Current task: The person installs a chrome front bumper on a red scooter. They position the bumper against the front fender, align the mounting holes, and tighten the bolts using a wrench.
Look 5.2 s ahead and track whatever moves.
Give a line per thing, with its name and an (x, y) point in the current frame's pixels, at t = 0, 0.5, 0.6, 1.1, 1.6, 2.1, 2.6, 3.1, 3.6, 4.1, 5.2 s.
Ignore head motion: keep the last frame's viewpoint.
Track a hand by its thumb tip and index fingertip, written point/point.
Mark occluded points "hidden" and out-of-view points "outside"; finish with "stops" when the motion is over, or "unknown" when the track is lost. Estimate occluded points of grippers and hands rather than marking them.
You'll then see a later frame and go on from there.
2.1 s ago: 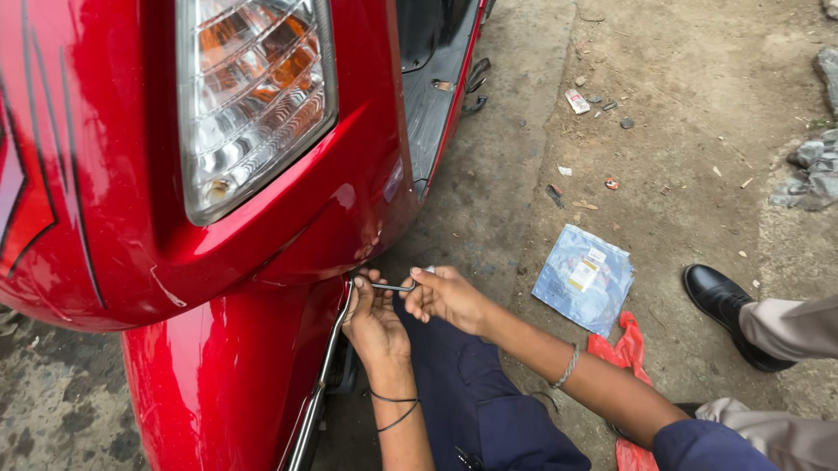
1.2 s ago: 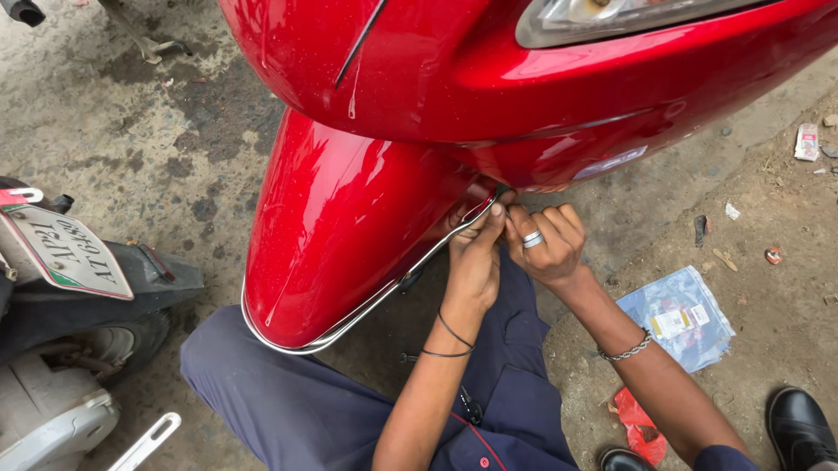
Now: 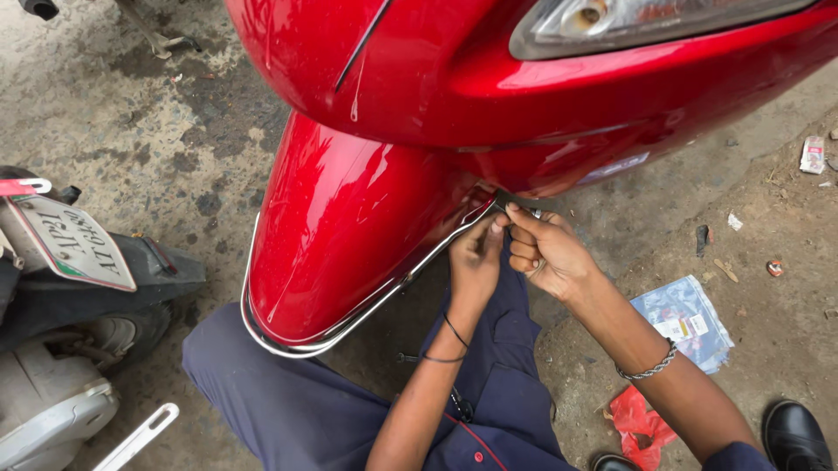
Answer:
chrome tubular bumper: (402, 283) (400, 287) (399, 287) (399, 273) (403, 268) (404, 278) (405, 265) (400, 255) (396, 269) (398, 282) (395, 270)
L-shaped Allen key: (505, 209) (510, 223) (515, 224) (509, 212) (514, 203) (514, 216) (501, 188) hidden hidden hidden (513, 216)
left hand: (498, 226)/(500, 214) (494, 215)/(503, 209) (495, 214)/(503, 210) (495, 201)/(492, 191) (499, 197)/(494, 185) (502, 205)/(502, 196) (487, 208)/(475, 204) (482, 192)/(481, 195) (479, 213)/(473, 214) (494, 212)/(510, 203) (492, 194)/(492, 185)
right hand: (514, 207)/(507, 224) (519, 221)/(516, 217) (521, 233)/(522, 218) (513, 223)/(517, 207) (529, 196)/(519, 212) (516, 233)/(520, 217) (512, 188)/(520, 204) (492, 186)/(493, 188) (498, 199)/(509, 208) (511, 210)/(507, 211) (521, 226)/(514, 214)

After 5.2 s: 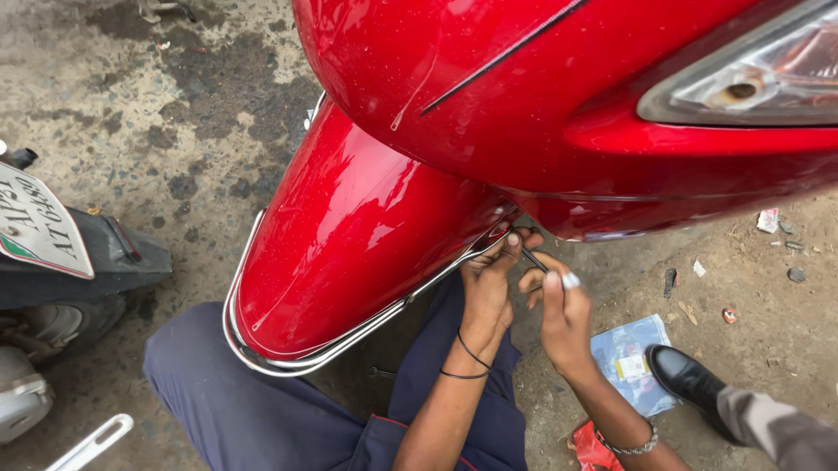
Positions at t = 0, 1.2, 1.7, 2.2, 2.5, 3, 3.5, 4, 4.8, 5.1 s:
chrome tubular bumper: (406, 302) (406, 291) (411, 295) (414, 317) (409, 334) (408, 341) (406, 350) (401, 337) (405, 294) (402, 294)
L-shaped Allen key: (537, 263) (541, 253) (543, 259) (544, 283) hidden hidden hidden hidden hidden (520, 237)
left hand: (517, 237)/(517, 228) (522, 222)/(518, 212) (526, 223)/(519, 215) (529, 254)/(532, 249) (525, 273)/(531, 262) (465, 308)/(472, 281) (472, 301)/(465, 279) (463, 289)/(470, 272) (497, 243)/(493, 232) (497, 242)/(490, 235)
right hand: (544, 275)/(538, 261) (538, 260)/(555, 238) (561, 269)/(540, 288) (552, 285)/(533, 288) (537, 285)/(523, 298) (521, 286)/(509, 286) (518, 280)/(509, 282) (512, 272)/(513, 258) (512, 230)/(501, 238) (522, 222)/(513, 240)

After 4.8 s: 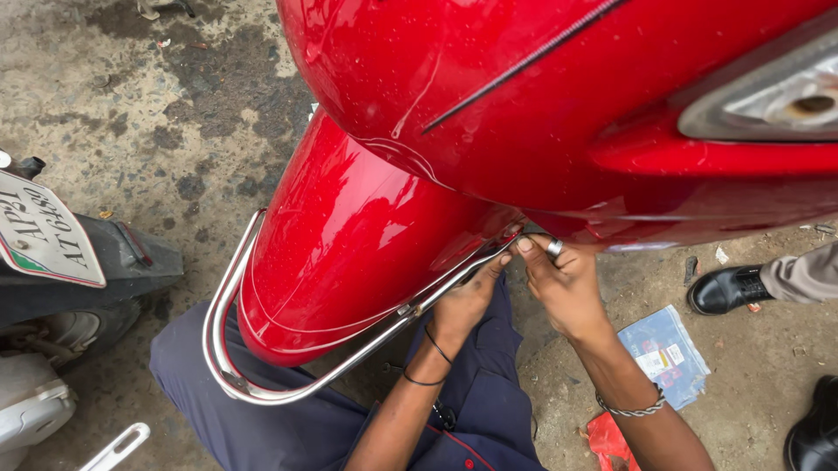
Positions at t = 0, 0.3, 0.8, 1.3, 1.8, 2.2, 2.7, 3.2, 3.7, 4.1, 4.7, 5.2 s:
chrome tubular bumper: (412, 313) (410, 311) (404, 326) (405, 321) (410, 317) (408, 317) (411, 316) (413, 321) (410, 327) (410, 323) (416, 352) (420, 361)
L-shaped Allen key: hidden (532, 248) (531, 267) (544, 278) (554, 276) (557, 282) (556, 277) (559, 280) (560, 294) (558, 290) (551, 295) (543, 299)
left hand: (508, 258)/(504, 245) (508, 256)/(501, 246) (514, 260)/(530, 255) (521, 255)/(523, 246) (527, 248)/(527, 238) (530, 253)/(527, 240) (532, 247)/(529, 234) (537, 253)/(526, 238) (537, 258)/(522, 241) (541, 254)/(523, 234) (532, 312)/(524, 286) (403, 375)/(415, 349)
right hand: (524, 242)/(513, 251) (535, 232)/(525, 251) (549, 250)/(531, 256) (546, 313)/(557, 279) (577, 289)/(554, 277) (560, 297)/(579, 267) (554, 283)/(565, 271) (583, 291)/(554, 314) (563, 324)/(576, 299) (590, 290)/(562, 294) (545, 319)/(551, 305) (544, 305)/(548, 292)

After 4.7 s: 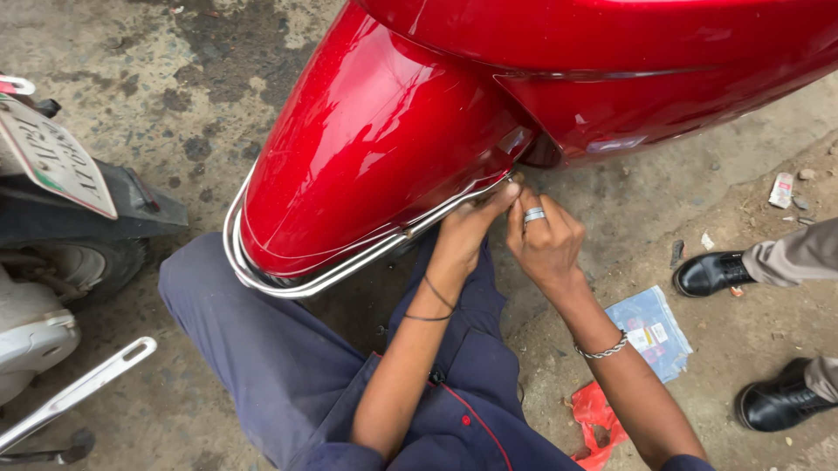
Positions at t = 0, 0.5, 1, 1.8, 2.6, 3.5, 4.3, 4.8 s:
chrome tubular bumper: (403, 234) (406, 233) (401, 228) (404, 233) (407, 237) (407, 235) (410, 235) (408, 217)
L-shaped Allen key: (524, 183) (516, 180) (512, 175) (512, 179) (511, 188) (511, 183) (515, 177) (512, 162)
left hand: (506, 194)/(501, 177) (390, 240)/(402, 226) (318, 263)/(314, 244) (212, 253)/(255, 230) (312, 90)/(327, 111) (320, 76)/(309, 94) (228, 226)/(250, 185) (228, 207)/(248, 179)
right hand: (517, 198)/(521, 182) (517, 186)/(520, 172) (512, 181)/(515, 166) (512, 185)/(513, 172) (512, 192)/(514, 184) (510, 188)/(514, 183) (513, 180)/(513, 174) (512, 168)/(516, 156)

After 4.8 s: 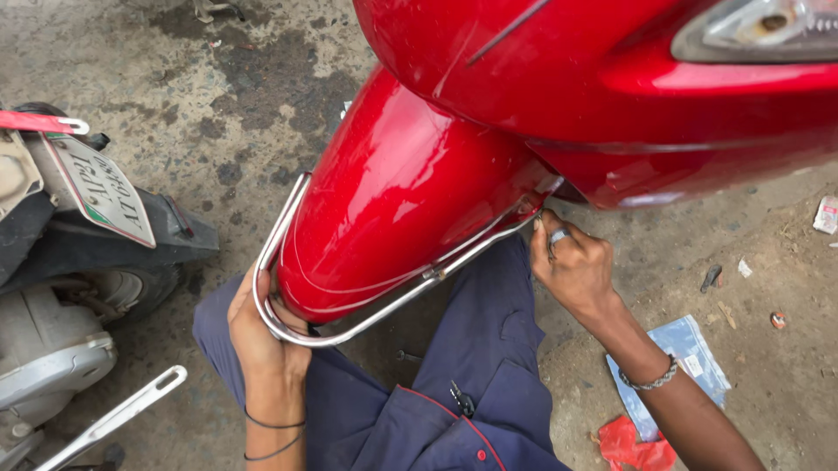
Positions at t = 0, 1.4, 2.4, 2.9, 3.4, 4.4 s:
chrome tubular bumper: (435, 276) (391, 240) (383, 256) stops
L-shaped Allen key: (541, 218) (514, 207) (506, 223) (512, 252) (500, 231) (507, 240)
small metal bolt: (540, 212) (505, 191) (498, 209) hidden hidden hidden
left hand: (259, 270)/(278, 241) (197, 220)/(202, 204) (478, 226)/(488, 219) (490, 211)/(503, 211) (494, 209)/(498, 197) (493, 209)/(498, 199)
right hand: (541, 224)/(545, 213) (517, 197)/(508, 204) (513, 212)/(505, 225) (514, 222)/(499, 224) (506, 257)/(510, 236) (513, 252)/(505, 243)

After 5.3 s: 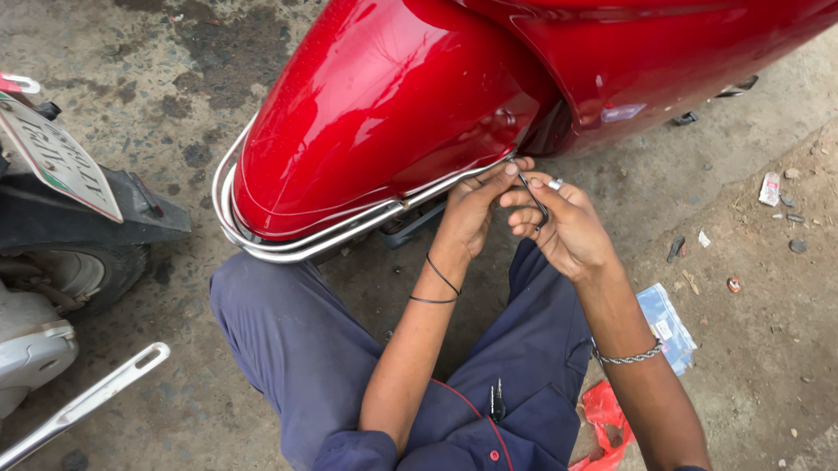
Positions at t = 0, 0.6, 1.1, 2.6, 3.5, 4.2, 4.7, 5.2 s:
chrome tubular bumper: (399, 205) (404, 211) (401, 207) (403, 194) (397, 209) (382, 215) (394, 222) (443, 238)
L-shaped Allen key: (534, 196) (545, 185) (534, 176) (521, 146) hidden (510, 212) (514, 220) hidden
small metal bolt: (512, 158) (522, 161) (513, 158) (512, 136) hidden (498, 177) (500, 212) hidden
left hand: (509, 170)/(523, 166) (505, 175)/(501, 168) (501, 169)/(503, 172) (506, 149)/(512, 163) (483, 171)/(488, 200) (461, 179)/(475, 164) (463, 180)/(476, 165) (504, 189)/(507, 170)
right hand: (539, 181)/(519, 182) (540, 189)/(541, 175) (530, 179)/(531, 163) (532, 151)/(522, 157) (511, 161)/(504, 175) (504, 183)/(494, 183) (503, 212)/(495, 212) (542, 195)/(531, 218)

